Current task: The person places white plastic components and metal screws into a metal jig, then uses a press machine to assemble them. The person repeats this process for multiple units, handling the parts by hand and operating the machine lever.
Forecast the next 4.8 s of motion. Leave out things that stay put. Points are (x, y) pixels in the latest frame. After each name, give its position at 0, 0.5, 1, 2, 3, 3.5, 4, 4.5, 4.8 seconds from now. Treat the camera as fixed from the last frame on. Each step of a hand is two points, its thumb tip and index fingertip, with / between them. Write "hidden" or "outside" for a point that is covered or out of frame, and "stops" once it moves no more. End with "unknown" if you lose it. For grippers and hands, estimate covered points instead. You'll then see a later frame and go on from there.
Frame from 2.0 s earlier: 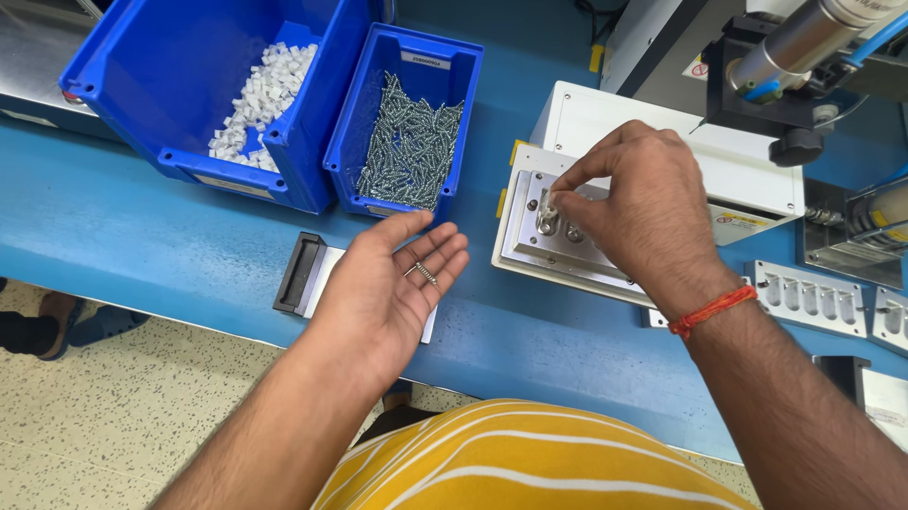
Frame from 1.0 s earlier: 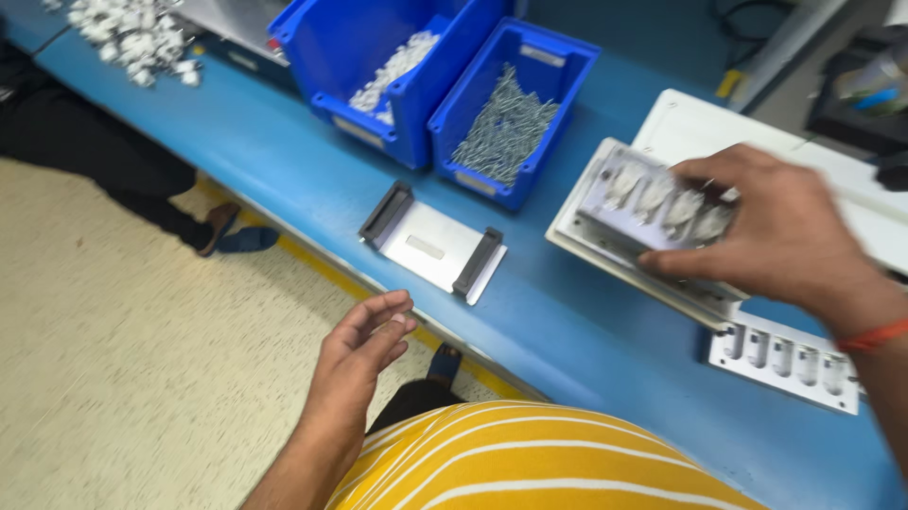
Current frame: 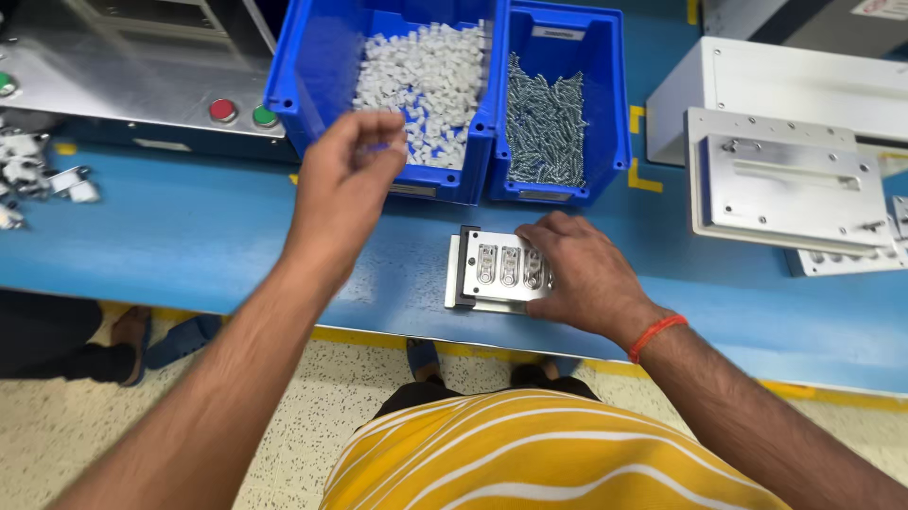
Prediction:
metal jig plate with five slots: (522, 269) (531, 271) (531, 271) (531, 269) (545, 272) stops
handful of white plastic parts: hidden hidden hidden (388, 123) (444, 225) (484, 297) hidden hidden hidden
left hand: (401, 152)/(401, 127) (473, 164)/(456, 143) (437, 124)/(425, 139) (383, 98)/(404, 92) (537, 238)/(560, 247) (513, 246)/(520, 255) (535, 249)/(535, 257) (542, 249)/(546, 260) (542, 249)/(546, 260)
right hand: (530, 309)/(523, 234) (552, 325)/(570, 244) (566, 304)/(572, 246) (567, 307)/(561, 258) (548, 256)/(520, 226) (545, 244)/(531, 235) (558, 237)/(537, 239) (565, 248)/(545, 244) (566, 250)/(546, 247)

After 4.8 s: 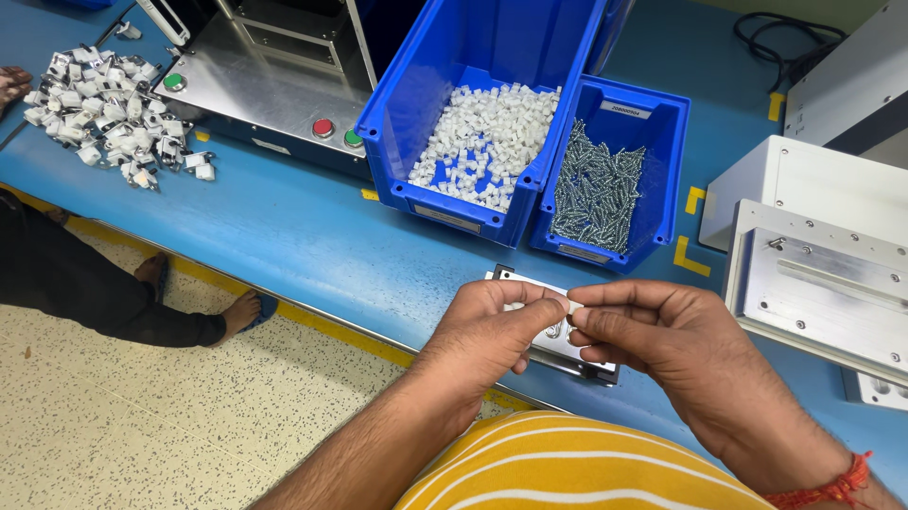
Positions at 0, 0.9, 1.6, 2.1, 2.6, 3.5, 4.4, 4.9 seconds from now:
handful of white plastic parts: hidden (504, 301) (505, 296) (508, 293) (474, 312) (478, 329) (481, 323) (485, 333)
small white plastic part: (572, 306) (563, 297) (563, 293) (565, 288) (633, 296) (605, 322) stops
left hand: (563, 304)/(567, 317) (553, 293)/(555, 305) (557, 288)/(560, 303) (555, 282)/(558, 297) (485, 281)/(498, 283) (485, 277)/(505, 303) (509, 288)/(524, 288) (515, 287)/(530, 286)
right hand: (588, 311)/(571, 304) (573, 301)/(559, 292) (578, 302)/(568, 292) (576, 289)/(562, 287) (637, 302)/(639, 298) (616, 327)/(619, 326) stops

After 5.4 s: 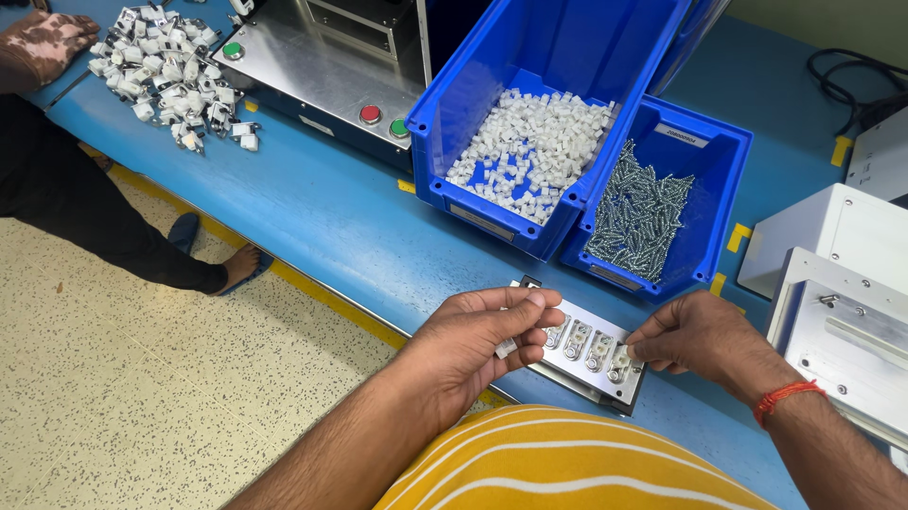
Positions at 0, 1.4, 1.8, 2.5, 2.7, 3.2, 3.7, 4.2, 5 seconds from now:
handful of white plastic parts: (505, 346) (512, 347) (509, 350) (512, 346) (513, 342) (530, 346) (541, 327) (507, 341) (510, 343)
small white plastic part: hidden hidden hidden hidden hidden (591, 323) (614, 307) (613, 341) (598, 342)
left hand: (537, 302)/(553, 304) (546, 299)/(562, 310) (541, 308)/(557, 311) (544, 322)/(558, 315) (548, 322)/(559, 316) (579, 329)/(577, 322) (591, 296)/(593, 299) (515, 309)/(540, 316) (526, 311)/(554, 316)
right hand: (634, 354)/(638, 353) (629, 352)/(629, 350) (621, 344)/(646, 362) (611, 343)/(640, 364) (616, 341)/(649, 366) (595, 346)/(577, 315) (636, 324)/(623, 310) (623, 345)/(618, 343) (606, 339)/(610, 341)

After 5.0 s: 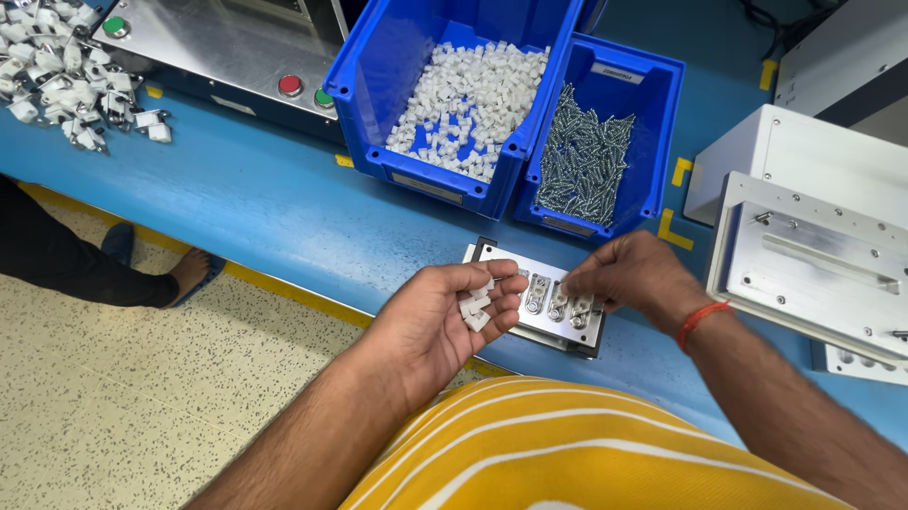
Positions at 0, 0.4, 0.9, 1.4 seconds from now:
left hand: (486, 271)/(515, 271) (499, 260)/(522, 261) (501, 272)/(522, 266) (509, 284)/(528, 275)
right hand: (569, 287)/(574, 288) (567, 289)/(583, 294) stops

